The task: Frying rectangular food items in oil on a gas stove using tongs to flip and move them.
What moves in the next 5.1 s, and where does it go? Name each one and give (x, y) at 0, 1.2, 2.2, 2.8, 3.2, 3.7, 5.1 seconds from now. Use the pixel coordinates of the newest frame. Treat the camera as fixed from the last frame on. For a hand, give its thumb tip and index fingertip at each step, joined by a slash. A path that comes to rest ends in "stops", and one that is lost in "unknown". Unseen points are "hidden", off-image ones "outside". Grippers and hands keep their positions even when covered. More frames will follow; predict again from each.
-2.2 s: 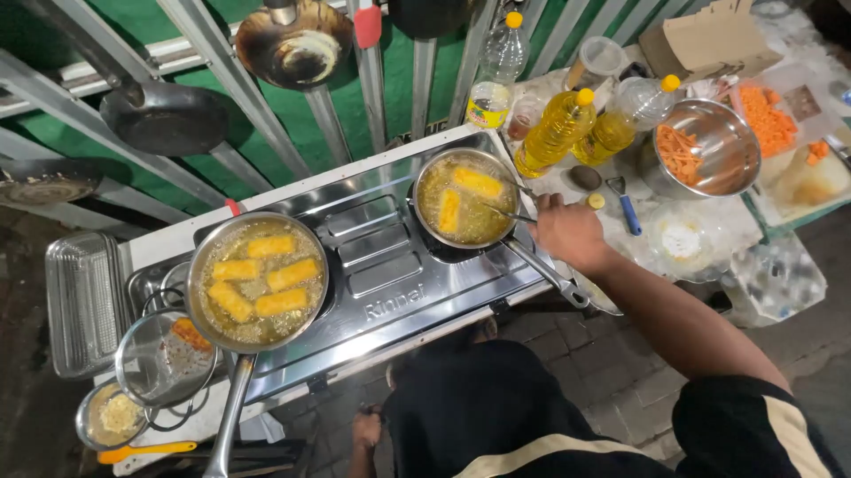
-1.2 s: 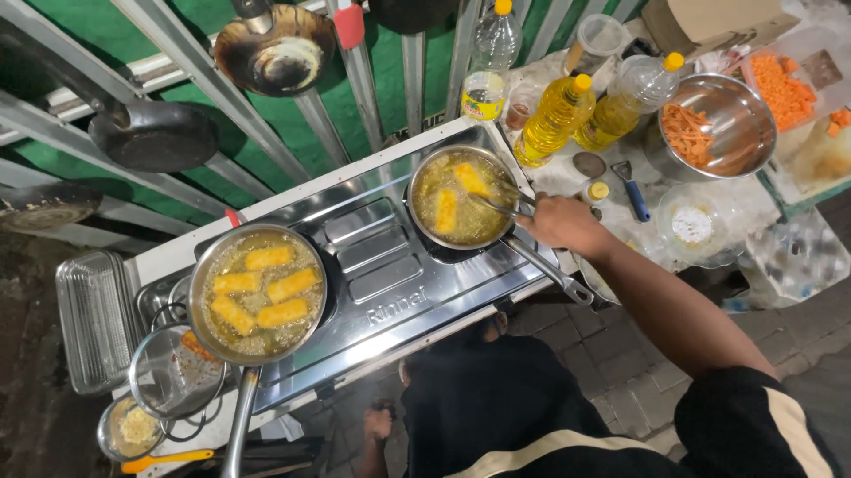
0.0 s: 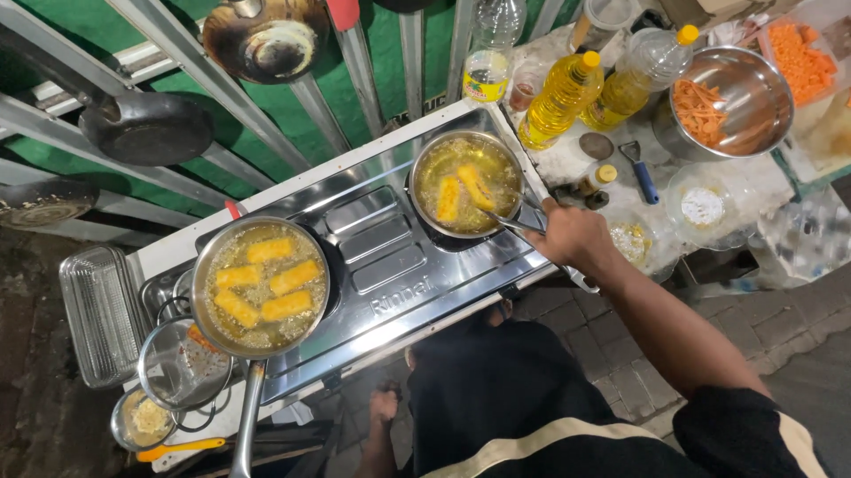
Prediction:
metal tongs: (524, 219) (516, 203) (515, 215) (510, 223) (538, 206) (528, 208) (518, 200)
right hand: (524, 230)/(549, 216) (519, 219)/(536, 201) (519, 230)/(537, 210) (519, 242)/(533, 217) (540, 218)/(559, 219) (538, 226)/(556, 224) (523, 217)/(537, 194)

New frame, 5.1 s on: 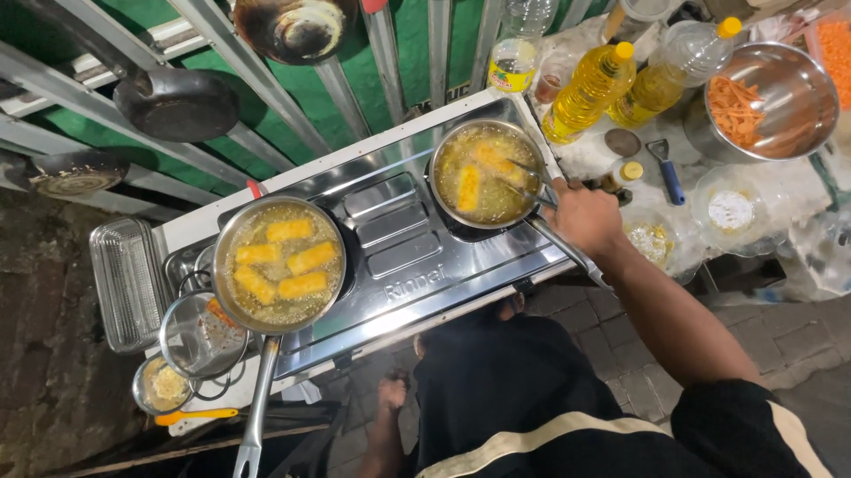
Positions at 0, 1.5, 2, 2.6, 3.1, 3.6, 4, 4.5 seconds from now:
metal tongs: (539, 190) (520, 208) (521, 205) (511, 208) (541, 190) (527, 184) (385, 242) (317, 281)
breaded rectangular roll: (499, 163) (489, 147) stops
left hand: (388, 400)/(391, 364) (388, 393)/(390, 381) (408, 370)/(411, 365) (389, 374)/(393, 363) (398, 364)/(405, 360) (401, 365)/(405, 370) (388, 382)/(391, 384) (365, 441)/(376, 440)
right hand: (543, 207)/(559, 184) (522, 227)/(547, 204) (521, 222)/(540, 194) (516, 218)/(534, 206) (546, 203)/(570, 197) (537, 212)/(563, 190) (414, 257)/(422, 236) (324, 291)/(327, 267)

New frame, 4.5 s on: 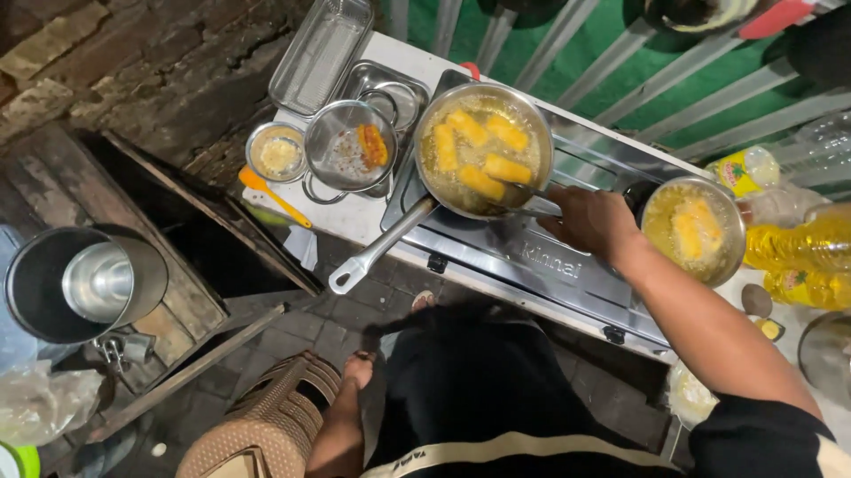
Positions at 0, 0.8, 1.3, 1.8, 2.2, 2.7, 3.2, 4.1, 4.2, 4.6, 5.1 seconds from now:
metal tongs: (539, 207) (543, 196) (532, 198) (549, 193) (541, 189) (524, 188) (555, 194) (526, 191) (521, 194) (566, 183) (560, 201)
breaded rectangular roll: (481, 183) (481, 183) (481, 183) (481, 183) (476, 190) (467, 193) stops
left hand: (368, 342)/(372, 349) (398, 352)/(396, 358) (407, 358)/(404, 363) (401, 367)/(403, 373) (403, 358)/(403, 361) (409, 360)/(409, 363) (411, 353)/(410, 357) (434, 261)/(437, 274) (431, 263)/(435, 277) (406, 314)/(406, 301) (334, 363)/(334, 371)
right hand: (543, 220)/(554, 204) (546, 209)/(562, 191) (534, 217)/(546, 192) (545, 208)/(559, 189) (550, 195)/(562, 182) (539, 196)/(558, 189) (569, 198)/(586, 184) (550, 207)/(532, 223) (546, 208)/(530, 231) (579, 208)/(560, 229) (572, 218)/(550, 217)

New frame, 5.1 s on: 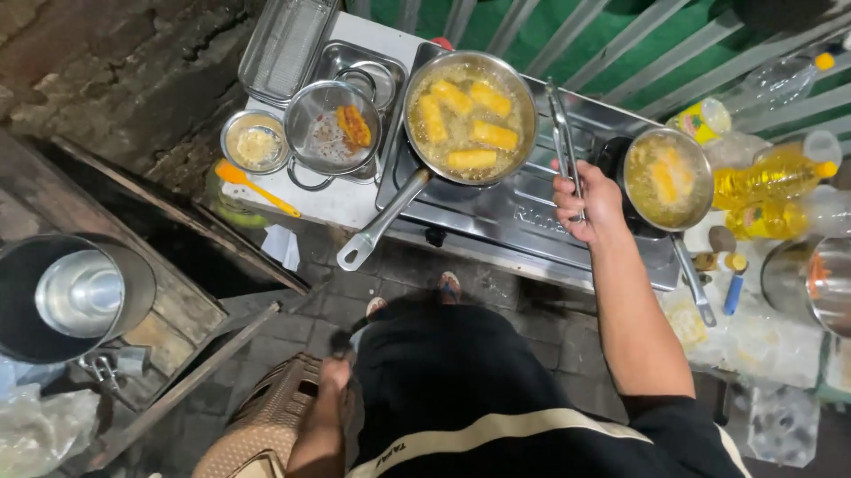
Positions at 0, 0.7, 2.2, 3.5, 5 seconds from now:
metal tongs: (565, 149) (575, 174) (542, 149) (556, 139) (521, 165)
left hand: (343, 354)/(344, 363) (365, 234)/(364, 214) (369, 367)/(366, 373) (380, 356)/(380, 357) (354, 351)/(356, 350)
right hand: (578, 163)/(557, 165) (590, 199)/(558, 200) (544, 170)/(564, 147) (571, 156)/(592, 144) (527, 181)/(505, 169)

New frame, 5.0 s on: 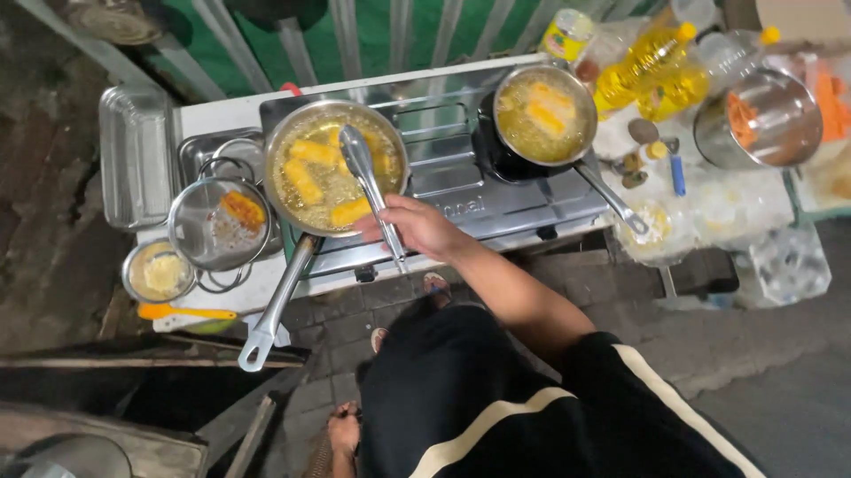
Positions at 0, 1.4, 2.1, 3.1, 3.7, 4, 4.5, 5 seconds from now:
metal tongs: (372, 197) (819, 283) outside (613, 137) (599, 148) (593, 154) (614, 115) (604, 122)
breaded rectangular roll: (544, 119) (544, 119) (544, 119) (544, 119) (548, 131) (546, 136) (565, 131) (565, 131)
left hand: (351, 406)/(355, 403) (488, 346)/(479, 351) (556, 233)/(560, 248) (450, 380)/(451, 381) (430, 347)/(430, 342) (455, 350)/(451, 343) (434, 341)/(436, 339) (451, 366)/(450, 335)
right hand: (382, 211)/(363, 205) (827, 291)/(809, 274) outside (617, 157)/(639, 139) (607, 161)/(613, 136) (609, 165)/(617, 146) (623, 128)/(636, 112) (618, 140)/(628, 119)

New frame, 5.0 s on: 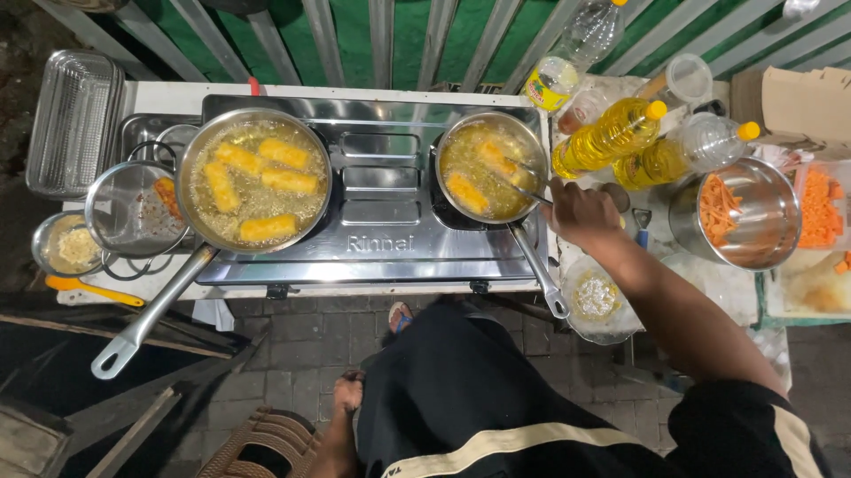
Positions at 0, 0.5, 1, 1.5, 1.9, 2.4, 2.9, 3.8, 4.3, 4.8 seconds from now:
metal tongs: (535, 185) (564, 183) (543, 199) (534, 191) (530, 187) (555, 181) (550, 197) (529, 215) (524, 199) (544, 197)
breaded rectangular roll: (500, 162) (490, 164) (490, 164) (491, 166) (481, 161) (497, 159) stops
breaded rectangular roll: (468, 193) (468, 193) (468, 193) (468, 193) (468, 193) (468, 193) (468, 193) (468, 193) (472, 177) (486, 174)
left hand: (345, 397)/(355, 363) (355, 360)/(359, 357) (349, 362)/(356, 361) (340, 387)/(346, 355) (357, 369)/(363, 366) (357, 367)/(364, 365) stops
right hand: (543, 207)/(559, 187) (566, 201)/(579, 193) (552, 214)/(567, 190) (536, 205)/(545, 164) (537, 201)/(541, 174) (560, 193)/(566, 177) (560, 210)/(567, 188) (537, 230)/(547, 199) (526, 209)/(533, 179) (553, 209)/(560, 186)

